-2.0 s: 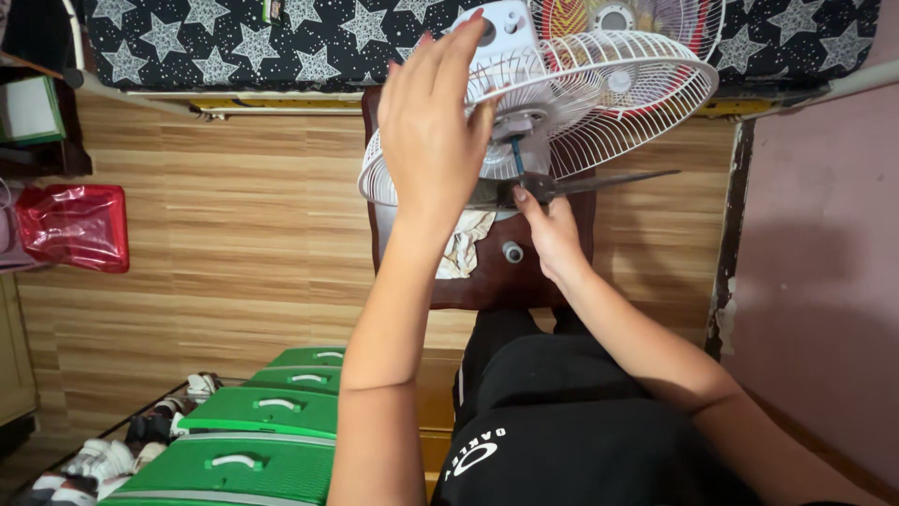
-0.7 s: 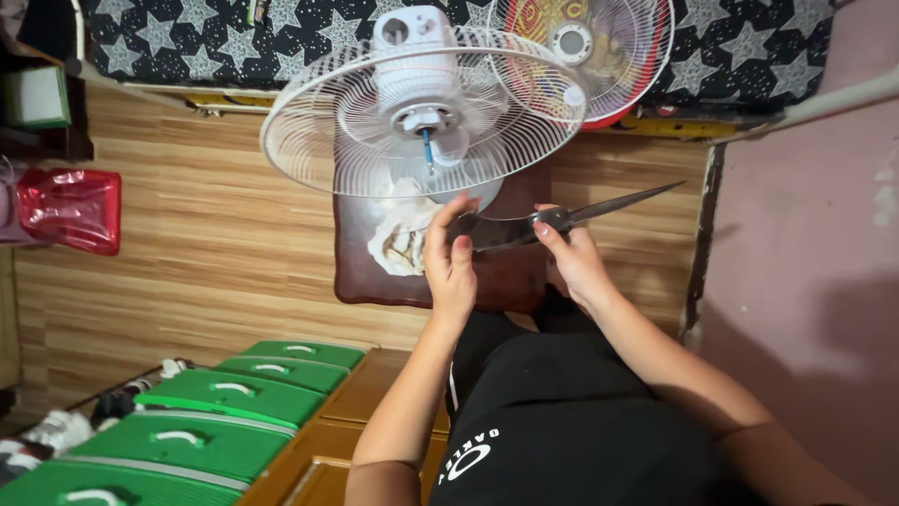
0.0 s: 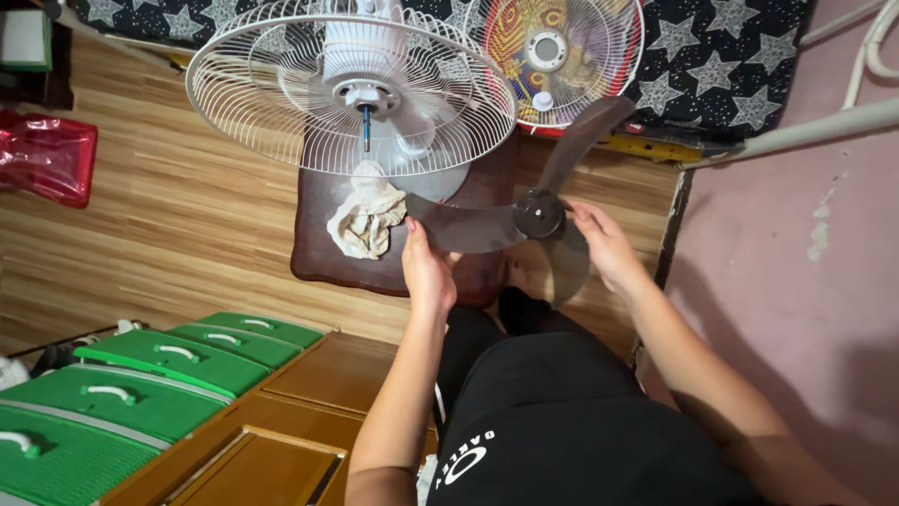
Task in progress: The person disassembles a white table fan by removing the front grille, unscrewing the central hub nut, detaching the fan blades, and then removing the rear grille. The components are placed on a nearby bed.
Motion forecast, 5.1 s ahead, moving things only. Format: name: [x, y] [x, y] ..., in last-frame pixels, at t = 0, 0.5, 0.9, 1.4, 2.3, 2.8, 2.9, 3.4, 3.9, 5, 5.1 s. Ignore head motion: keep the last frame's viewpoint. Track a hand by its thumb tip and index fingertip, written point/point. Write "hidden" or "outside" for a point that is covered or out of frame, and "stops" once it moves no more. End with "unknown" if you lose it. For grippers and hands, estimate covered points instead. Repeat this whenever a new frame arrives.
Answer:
dark three-blade fan propeller: [538, 214] [543, 203] [582, 191] [638, 106] [578, 69] [574, 75] [575, 75] [578, 68] [561, 30] stops
left hand: [408, 222]/[433, 209] [424, 227]/[447, 216] [464, 214]/[490, 214] [571, 185]/[558, 175] [582, 136]/[574, 131] [583, 134]/[576, 128] [582, 134]/[576, 130] [585, 133]/[583, 130] [580, 155]/[578, 146] [442, 203]/[444, 193] [431, 206]/[433, 195]
right hand: [582, 212]/[568, 205] [616, 245]/[603, 241] [676, 233]/[645, 231] [724, 139]/[699, 145] [633, 97]/[624, 101] [620, 101]/[615, 105] [618, 101]/[612, 105] [617, 110]/[619, 100] [611, 119]/[600, 112] [474, 193]/[468, 194] [463, 188]/[456, 189]

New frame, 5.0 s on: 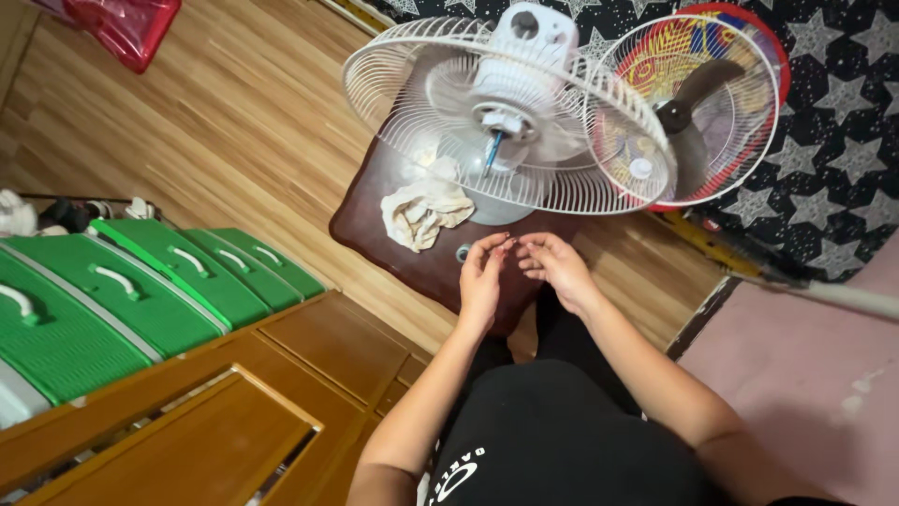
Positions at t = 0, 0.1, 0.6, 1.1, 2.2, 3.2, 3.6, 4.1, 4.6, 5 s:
left hand: [500, 248]/[504, 238] [488, 248]/[493, 236] [473, 222]/[469, 201] [457, 165]/[458, 143] [424, 44]/outside [433, 41]/outside stops
right hand: [532, 246]/[524, 244] [524, 238]/[516, 236] [517, 181]/[503, 175] [515, 119]/[492, 128] [498, 128]/[476, 131] [499, 118]/[472, 126] [501, 116]/[476, 125] [488, 129]/[474, 130] [496, 115]/[473, 124] [486, 120]/[480, 123]

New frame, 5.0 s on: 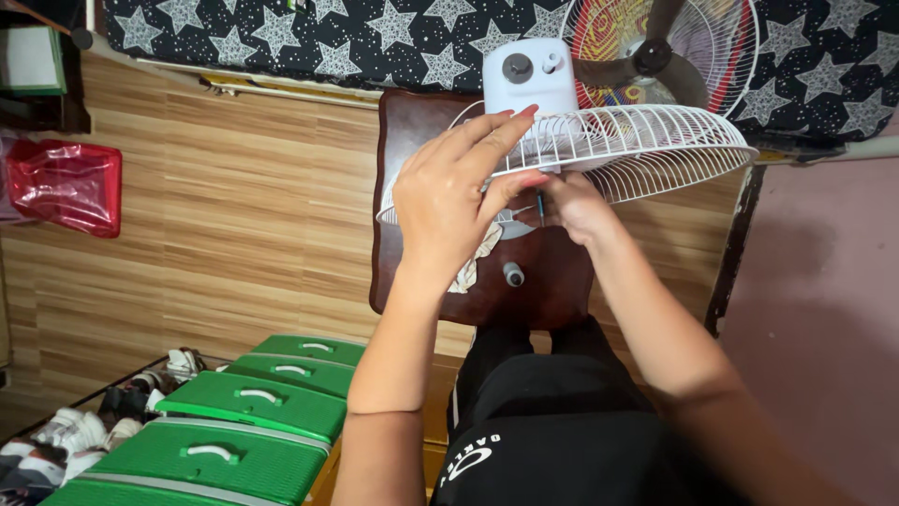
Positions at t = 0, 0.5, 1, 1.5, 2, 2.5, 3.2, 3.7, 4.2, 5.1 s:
left hand: [545, 179]/[527, 110] [544, 181]/[524, 117] [539, 182]/[520, 118] [536, 183]/[519, 119] [533, 182]/[513, 117] [530, 181]/[513, 120] [534, 185]/[517, 123] [532, 184]/[512, 123] stops
right hand: [535, 168]/[523, 169] [526, 186]/[525, 177] [560, 174]/[515, 178] [543, 169]/[516, 181] [521, 178]/[520, 177] [564, 164]/[515, 181] [543, 163]/[513, 180] [525, 184]/[535, 191] [568, 167]/[520, 174] [535, 173]/[519, 178]

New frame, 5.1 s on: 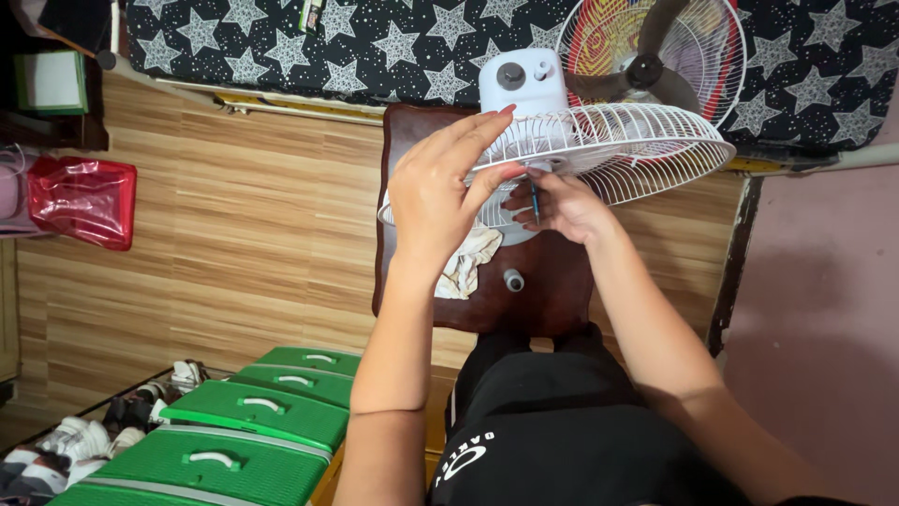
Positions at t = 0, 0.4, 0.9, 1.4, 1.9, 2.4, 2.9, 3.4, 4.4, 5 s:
right hand: [534, 171]/[518, 177] [529, 173]/[530, 175] [560, 169]/[514, 179] [552, 167]/[511, 180] [542, 178]/[525, 184] [558, 168]/[512, 178] [539, 169]/[522, 177] [538, 169]/[535, 177] [553, 167]/[528, 174] [551, 163]/[545, 183]

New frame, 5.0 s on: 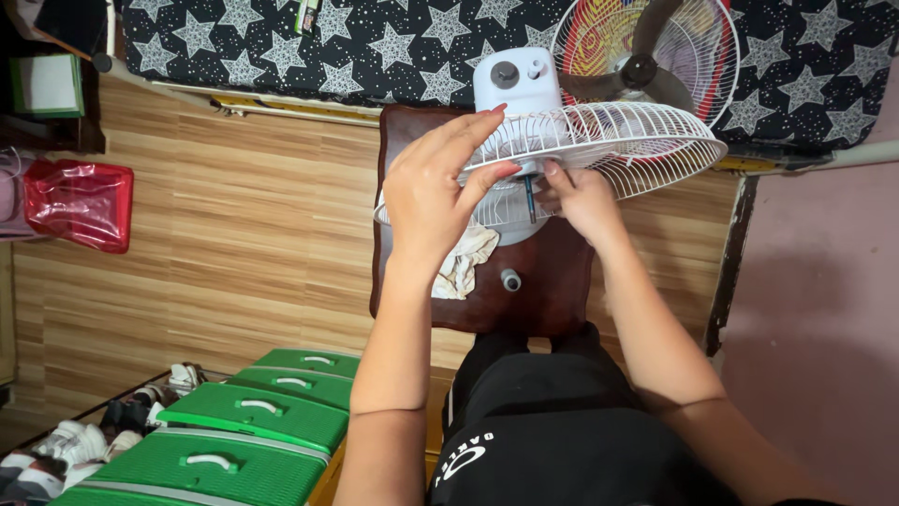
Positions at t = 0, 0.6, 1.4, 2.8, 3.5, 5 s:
left hand: [518, 166]/[495, 113] [518, 167]/[495, 115] [517, 167]/[497, 114] [514, 173]/[491, 122] [513, 175]/[493, 124] [463, 154]/[487, 108]
right hand: [547, 162]/[541, 183] [539, 164]/[521, 176] [557, 172]/[502, 179] [553, 161]/[507, 169] [534, 163]/[515, 167] [517, 183]/[532, 179]

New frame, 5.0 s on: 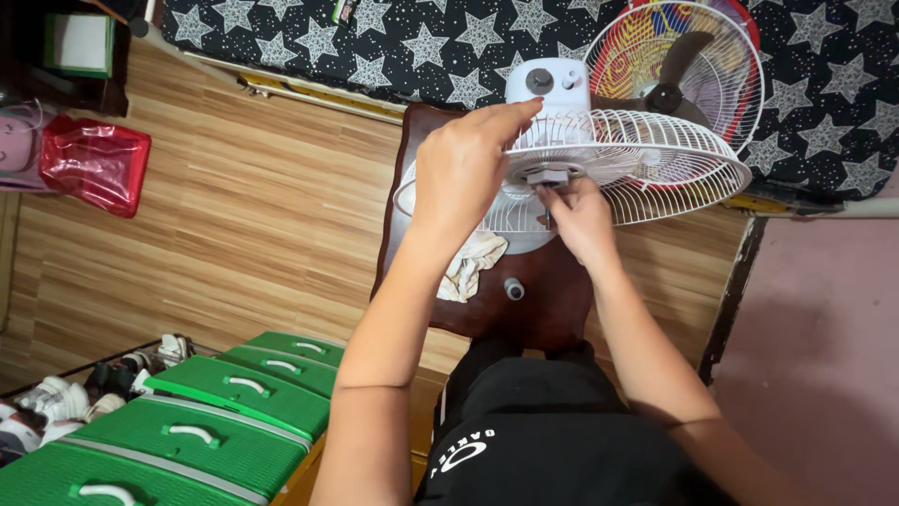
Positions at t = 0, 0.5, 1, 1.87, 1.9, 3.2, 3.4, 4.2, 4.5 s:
right hand: [541, 188]/[554, 187] [558, 212]/[576, 191] [569, 185]/[535, 193] [544, 225]/[568, 185] [539, 230]/[566, 186] [570, 176]/[530, 190] [562, 178]/[540, 191] [547, 214]/[577, 188] [562, 192]/[548, 190]

